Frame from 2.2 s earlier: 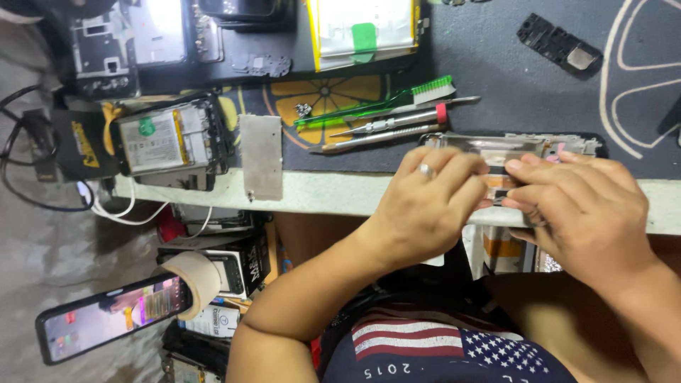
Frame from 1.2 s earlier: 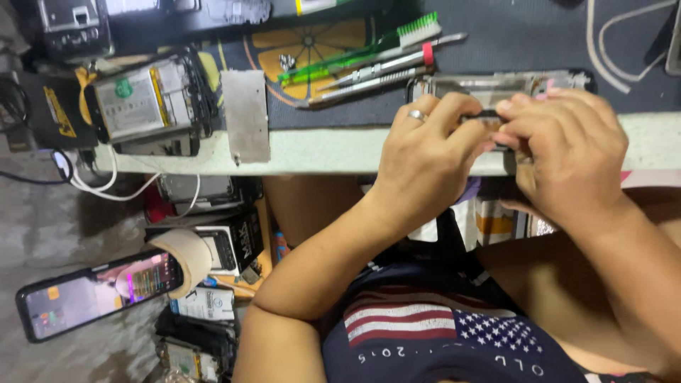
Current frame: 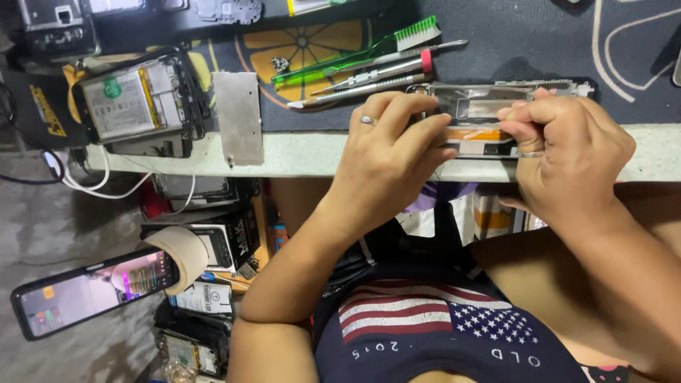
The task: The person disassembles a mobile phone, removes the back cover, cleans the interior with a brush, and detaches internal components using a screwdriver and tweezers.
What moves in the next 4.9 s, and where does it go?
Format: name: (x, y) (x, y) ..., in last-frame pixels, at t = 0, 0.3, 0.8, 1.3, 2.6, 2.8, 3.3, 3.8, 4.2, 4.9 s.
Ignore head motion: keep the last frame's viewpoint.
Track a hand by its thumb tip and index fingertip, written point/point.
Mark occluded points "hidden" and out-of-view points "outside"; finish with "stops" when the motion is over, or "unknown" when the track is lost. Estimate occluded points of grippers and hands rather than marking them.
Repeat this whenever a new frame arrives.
opened phone chassis: (495, 117) (496, 127) (496, 129) (494, 94) (481, 116) (482, 120) (481, 116) (495, 113) (505, 112) (492, 121)
orange flex ribbon cable: (477, 135) (477, 138) (473, 138) hidden (468, 131) (468, 131) (468, 131) (508, 126) (479, 131) (426, 142)
left hand: (451, 153)/(445, 119) (451, 172)/(455, 144) (443, 151)/(443, 144) (445, 149)/(444, 136) (455, 82)/(439, 89) (438, 85)/(436, 71) (425, 172)/(439, 154) (516, 150)/(499, 138) (517, 129)/(500, 128) (409, 145)/(394, 153)
right hand: (509, 107)/(527, 122) (504, 109)/(529, 125) (482, 147)/(514, 105) (486, 144)/(466, 129) (510, 108)/(497, 100) (541, 121)/(506, 98) (552, 111)/(548, 98) (530, 121)/(536, 110) (532, 134)/(519, 110) (517, 143)/(514, 103)

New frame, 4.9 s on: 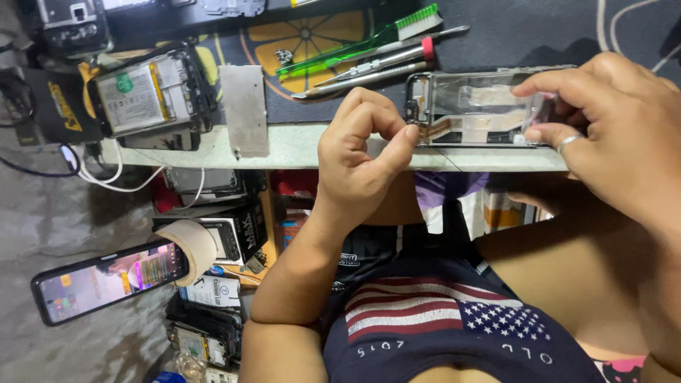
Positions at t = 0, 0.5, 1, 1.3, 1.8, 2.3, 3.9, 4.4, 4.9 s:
opened phone chassis: (496, 107) (493, 107) (487, 109) (487, 109) (487, 109) (487, 109) (487, 109) (486, 119) (479, 130)
orange flex ribbon cable: (431, 130) (394, 134) (459, 128) (459, 125) (468, 122) (471, 129) (451, 131) (453, 130) (452, 124)
left hand: (414, 133)/(399, 141) (382, 134)/(378, 142) (433, 156)/(439, 148) (384, 135)/(375, 127) (382, 127)/(364, 127) (282, 81)/(277, 80) unknown
right hand: (524, 132)/(521, 92) (525, 133)/(521, 93) (472, 165)/(475, 119) (477, 137)/(474, 122) (512, 131)/(494, 120) (532, 131)/(501, 127) (483, 142)/(478, 125) (482, 159)/(486, 125) (453, 155)/(473, 120)

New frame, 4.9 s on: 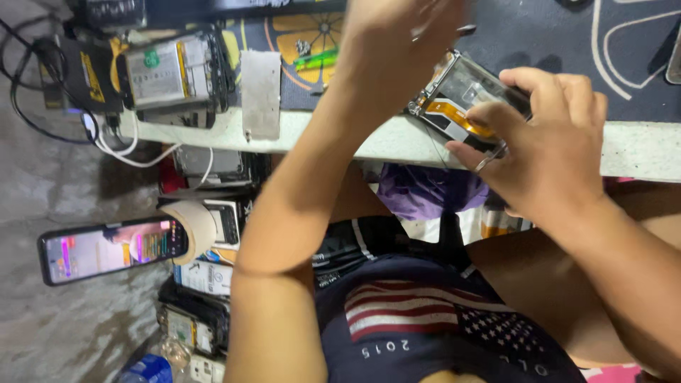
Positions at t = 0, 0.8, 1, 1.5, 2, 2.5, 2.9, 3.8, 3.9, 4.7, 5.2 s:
opened phone chassis: (484, 115) (466, 102) (464, 99) (465, 99) (467, 98) (469, 98) stops
orange flex ribbon cable: (458, 117) (444, 107) (442, 105) (443, 105) stops
metal tweezers: hidden (387, 111) (389, 112) (392, 109) (393, 107) (396, 108) (395, 105) (397, 105) (398, 107) (398, 100) (395, 100)
left hand: (456, 9)/outside (367, 131)/(365, 121) (369, 136)/(374, 123) (371, 129)/(377, 120) (374, 128)/(377, 117) (379, 125)/(378, 119) (375, 124)/(377, 116) (375, 127)/(380, 116) (375, 128)/(381, 117) (378, 119)/(384, 106) (376, 114)/(381, 98)
right hand: (456, 148)/(477, 115) (440, 142)/(470, 111) (441, 142)/(466, 103) (440, 145)/(467, 104) (440, 147)/(467, 103) (441, 148)/(469, 104) stops

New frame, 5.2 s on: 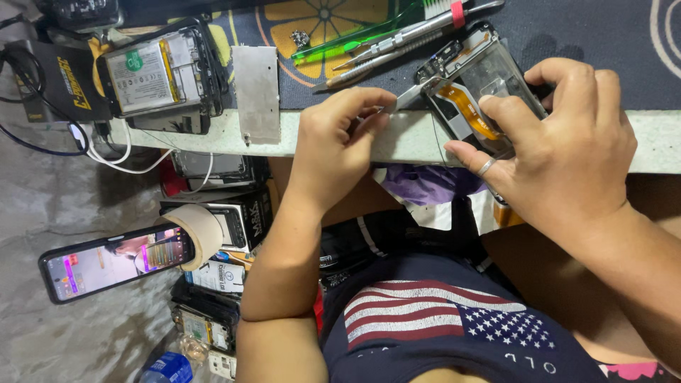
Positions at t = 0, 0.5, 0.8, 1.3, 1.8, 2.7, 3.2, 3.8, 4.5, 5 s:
opened phone chassis: (495, 104) (496, 106) (496, 107) (497, 107) (502, 107) (508, 100) (508, 132) stops
metal tweezers: (404, 99) (413, 99) (419, 93) (435, 79) (458, 56) outside outside outside outside outside
small black phone component: hidden hidden hidden hidden hidden hidden outside outside (659, 53) hidden
left hand: (383, 116)/(388, 98) (388, 119)/(397, 104) (391, 109)/(401, 104) (407, 96)/(414, 93) (431, 70)/(436, 67) outside outside (574, 19)/outside outside outside
right hand: (463, 149)/(491, 107) (462, 152)/(493, 109) (461, 153)/(492, 110) (464, 155)/(492, 108) (469, 154)/(491, 108) (462, 156)/(500, 110) (598, 89)/(645, 36) outside outside/(675, 30) (570, 123)/(562, 92)

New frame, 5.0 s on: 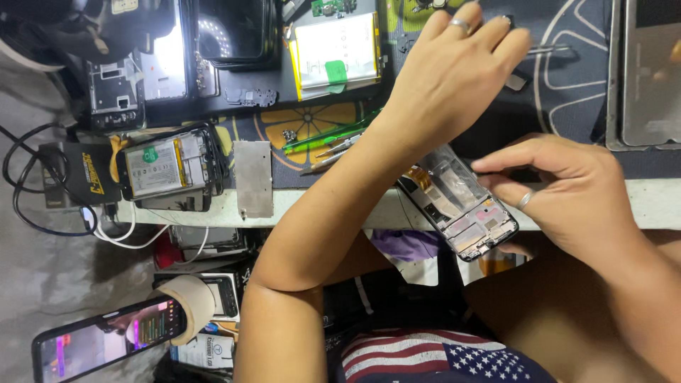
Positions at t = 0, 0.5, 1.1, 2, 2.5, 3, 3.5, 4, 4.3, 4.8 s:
opened phone chassis: (454, 198) (454, 198) (454, 198) (454, 198) (441, 183) (441, 183) (440, 188) (437, 184) (461, 187) (488, 166)
orange flex ribbon cable: (419, 177) (419, 177) (419, 177) (422, 155) (409, 154) (359, 141) (348, 147) (377, 179) (372, 166) (445, 177)
metal tweezers: (532, 51) (484, 62) stops
left hand: (503, 60)/(510, 43) (430, 106)/(432, 94) (349, 168)/(343, 162) (416, 183)/(414, 170) (408, 176)/(405, 167) (376, 159)/(374, 155) (372, 164)/(366, 159) (385, 184)/(381, 185) (378, 179)/(378, 174) (426, 164)/(436, 158)
right hand: (496, 187)/(485, 167) (499, 182)/(497, 176) (477, 260)/(460, 247) (448, 194)/(452, 175) (428, 204)/(415, 172) (423, 201)/(411, 173) (429, 200)/(428, 175) (423, 221)/(431, 160) (457, 223)/(451, 165) (475, 210)/(478, 142)

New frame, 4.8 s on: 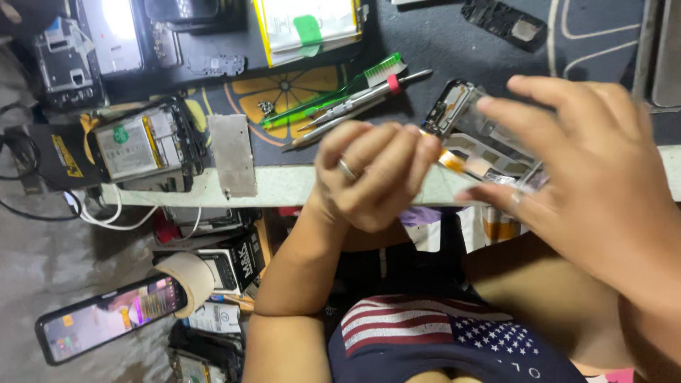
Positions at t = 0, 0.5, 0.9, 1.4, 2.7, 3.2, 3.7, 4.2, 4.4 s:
orange flex ribbon cable: (445, 156) (447, 171) (470, 181) (478, 222) (470, 219) (471, 218) (461, 226) (531, 191) (545, 187)
left hand: (421, 143)/(433, 137) (433, 164)/(451, 160) (425, 174)/(420, 163) (433, 219)/(428, 215) (462, 229)/(452, 221) (462, 223)/(453, 217) (453, 229)/(443, 226) (409, 175)/(405, 161) (337, 138)/(335, 130)
right hand: (481, 194)/(488, 113) (464, 167)/(452, 140) (479, 182)/(465, 158) (456, 223)/(449, 201) (489, 226)/(482, 215) (478, 224)/(473, 217) (470, 233)/(460, 223) (518, 177)/(513, 155) (532, 158)/(530, 158)

